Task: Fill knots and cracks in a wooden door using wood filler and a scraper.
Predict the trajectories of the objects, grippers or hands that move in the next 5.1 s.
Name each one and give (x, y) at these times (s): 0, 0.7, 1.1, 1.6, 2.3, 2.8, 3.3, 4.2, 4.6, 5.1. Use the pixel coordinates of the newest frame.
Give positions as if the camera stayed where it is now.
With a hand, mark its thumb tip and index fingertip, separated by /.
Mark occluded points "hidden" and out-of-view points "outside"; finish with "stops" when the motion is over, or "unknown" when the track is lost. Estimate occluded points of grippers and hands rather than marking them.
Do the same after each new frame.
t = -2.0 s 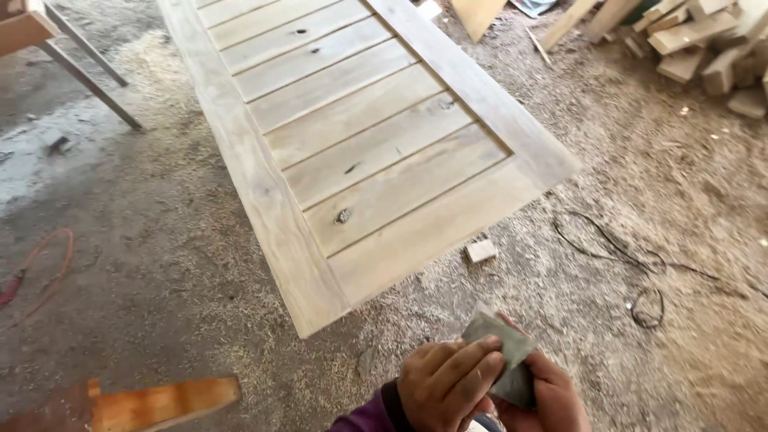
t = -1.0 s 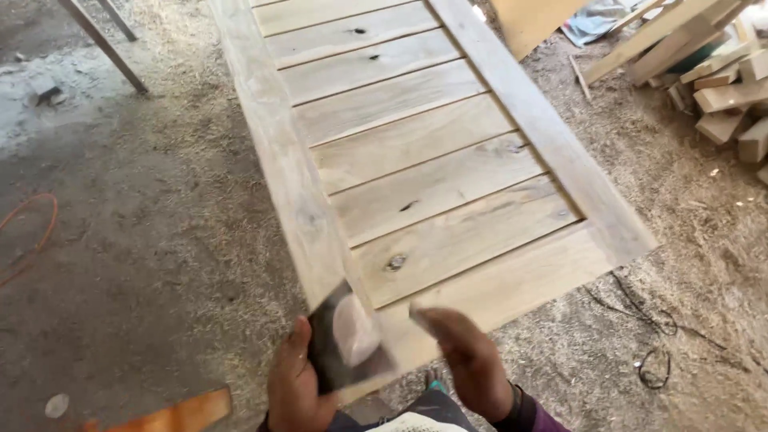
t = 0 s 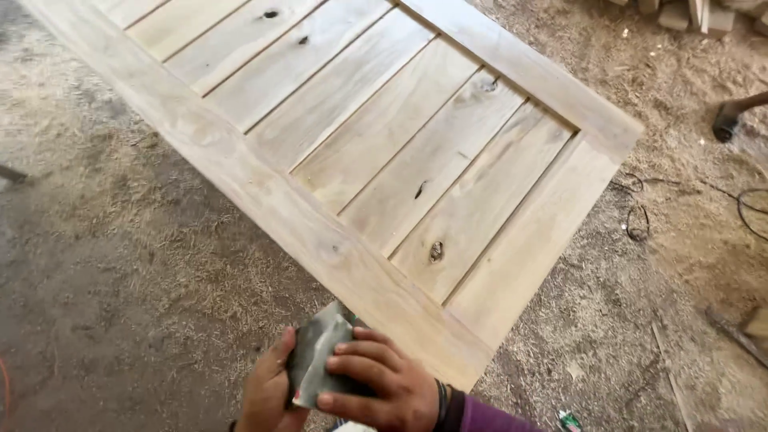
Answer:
metal scraper blade: (318, 350) (354, 194) (295, 174) (287, 130) (311, 113) (266, 116) (258, 135) (227, 164) (237, 164) (288, 139)
metal scraper blade: (346, 354) (385, 237) (337, 190) (337, 158) (302, 136) (424, 186) (417, 176) (433, 199) (430, 180) (375, 158)
left hand: (285, 329)/(322, 325) (327, 227)/(343, 198) (286, 165)/(293, 162) (287, 98)/(306, 119) (299, 85)/(320, 109) (246, 89)/(265, 106) (237, 106)/(255, 122) (198, 134)/(217, 149) (213, 132)/(232, 148) (264, 114)/(287, 129)
right hand: (344, 407)/(324, 399) (401, 220)/(383, 203) (355, 195)/(364, 181) (322, 183)/(323, 155) (311, 157)/(305, 133) (422, 189)/(431, 185) (415, 179)/(416, 177) (443, 220)/(421, 206) (442, 190)/(432, 180) (390, 177)/(377, 158)

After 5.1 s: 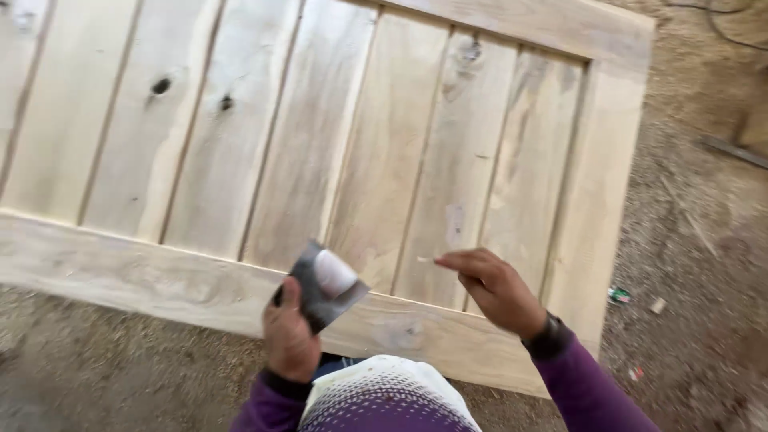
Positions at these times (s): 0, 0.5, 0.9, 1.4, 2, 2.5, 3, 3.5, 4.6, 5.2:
metal scraper blade: (323, 286) (324, 275) (307, 296) (312, 300) (307, 305) (256, 325) (159, 311) (40, 235) (59, 123) (54, 172)
metal scraper blade: (432, 260) (421, 281) (473, 217) (485, 224) (455, 239) (445, 258) (314, 190) (223, 93) (189, 113) (240, 96)
left hand: (283, 279)/(309, 269) (293, 272)/(319, 263) (270, 298)/(291, 280) (273, 298)/(291, 286) (267, 305)/(283, 287) (205, 333)/(235, 309) (101, 318)/(142, 294) outside/(26, 222) (16, 120)/(51, 123) (5, 168)/(41, 165)
right hand: (462, 276)/(437, 261) (427, 311)/(401, 301) (492, 231)/(460, 232) (498, 239)/(473, 237) (478, 247)/(455, 239) (452, 261)/(436, 249) (331, 196)/(309, 188) (241, 102)/(215, 105) (206, 125)/(172, 130) (258, 111)/(232, 113)

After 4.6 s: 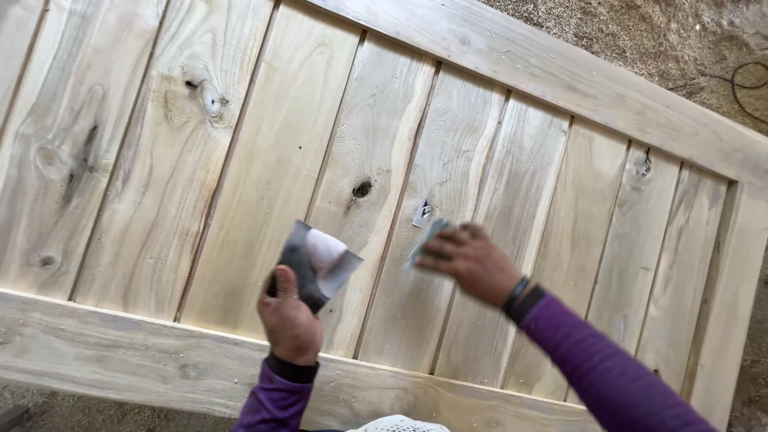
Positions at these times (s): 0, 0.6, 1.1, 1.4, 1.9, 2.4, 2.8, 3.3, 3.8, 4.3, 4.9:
metal scraper blade: (317, 265) (293, 310) (287, 313) (291, 313) (278, 314) (281, 309) (295, 301) (304, 263) (264, 278) (279, 287) (264, 309)
metal scraper blade: (430, 244) (444, 206) (423, 212) (419, 246) (439, 226) (421, 210) (405, 257) (337, 274) (376, 189) (387, 202) (364, 210)
left hand: (281, 268)/(300, 260) (255, 315)/(270, 298) (248, 319)/(268, 301) (251, 316)/(263, 296) (237, 321)/(250, 301) (242, 311)/(257, 292) (254, 302)/(268, 280) (277, 276)/(299, 265) (226, 292)/(249, 285) (246, 299)/(263, 284) (226, 323)/(246, 304)
right hand: (449, 259)/(413, 262) (467, 226)/(434, 222) (438, 218)/(419, 206) (444, 247)/(420, 242) (449, 251)/(423, 233) (420, 222)/(414, 208) (428, 268)/(408, 257) (357, 298)/(319, 296) (393, 207)/(364, 204) (401, 207)/(382, 202) (380, 219)/(354, 219)

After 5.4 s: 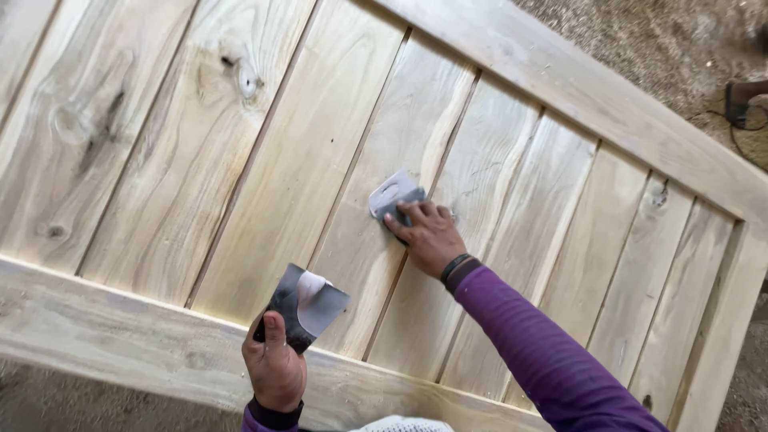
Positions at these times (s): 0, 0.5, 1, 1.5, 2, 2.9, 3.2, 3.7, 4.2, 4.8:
metal scraper blade: (302, 307) (289, 334) (326, 387) outside outside (43, 258) (4, 244) outside outside outside
metal scraper blade: (400, 210) (382, 195) (397, 327) outside outside (384, 193) (309, 245) outside (222, 61) (262, 80)
left hand: (269, 316)/(288, 299) (251, 345)/(272, 330) outside/(300, 367) outside outside outside/(43, 222) outside/(1, 207) outside outside outside
right hand: (413, 237)/(385, 217) (390, 186)/(388, 175) (407, 315)/(389, 290) outside/(499, 429) outside (394, 197)/(386, 183) (311, 252)/(304, 233) outside (237, 72)/(210, 69) (271, 85)/(266, 79)

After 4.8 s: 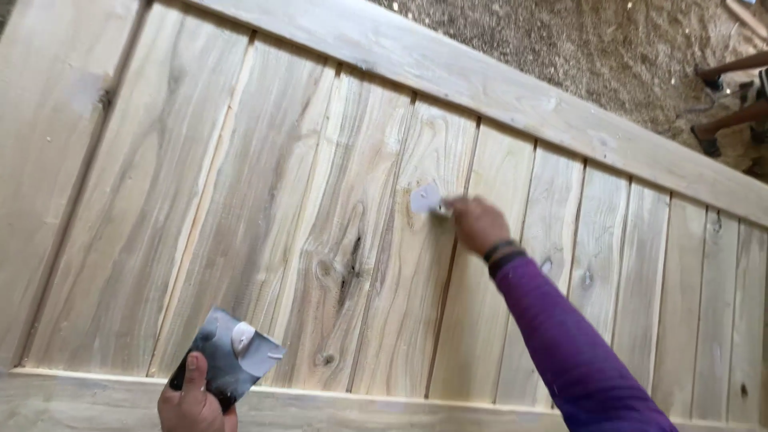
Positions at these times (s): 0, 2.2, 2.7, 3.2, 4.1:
metal scraper blade: (230, 356) hidden hidden (203, 389) (219, 393)
metal scraper blade: (444, 206) (438, 226) (419, 195) (432, 214) (369, 268)
right hand: (456, 211)/(444, 204) (437, 229)/(432, 222) (408, 213)/(414, 202) (443, 226)/(430, 216) (396, 264)/(368, 265)

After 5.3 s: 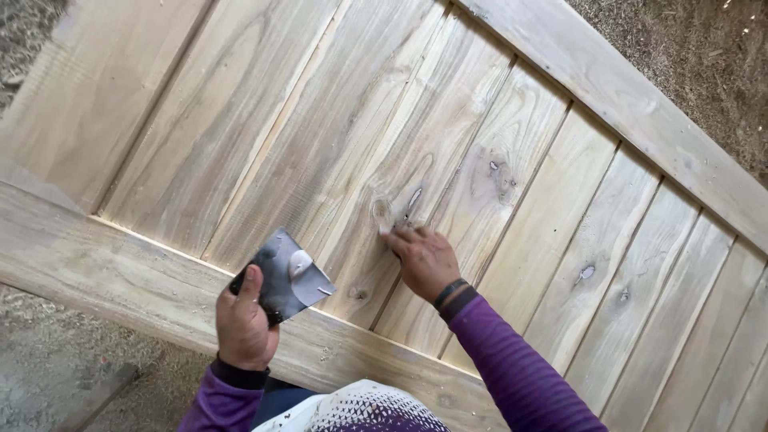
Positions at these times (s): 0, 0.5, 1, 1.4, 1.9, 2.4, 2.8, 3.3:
metal scraper blade: (283, 277) (319, 265) (250, 260) (257, 277) (250, 284) (247, 289) (240, 299) (237, 299)
metal scraper blade: (395, 230) (348, 273) (410, 218) (402, 228) (417, 195) (366, 287) (372, 303) (356, 298)
left hand: (249, 268)/(270, 262) (300, 264)/(317, 262) (215, 261)/(232, 249) (223, 277)/(243, 273) (213, 281)/(233, 268) (209, 288)/(233, 278) (201, 297)/(223, 283) (195, 302)/(221, 287)
right hand: (406, 251)/(385, 234) (359, 305)/(330, 291) (420, 245)/(396, 234) (416, 257)/(388, 242) (435, 208)/(422, 191) (386, 297)/(368, 277) (376, 329)/(355, 314) (373, 309)/(359, 285)

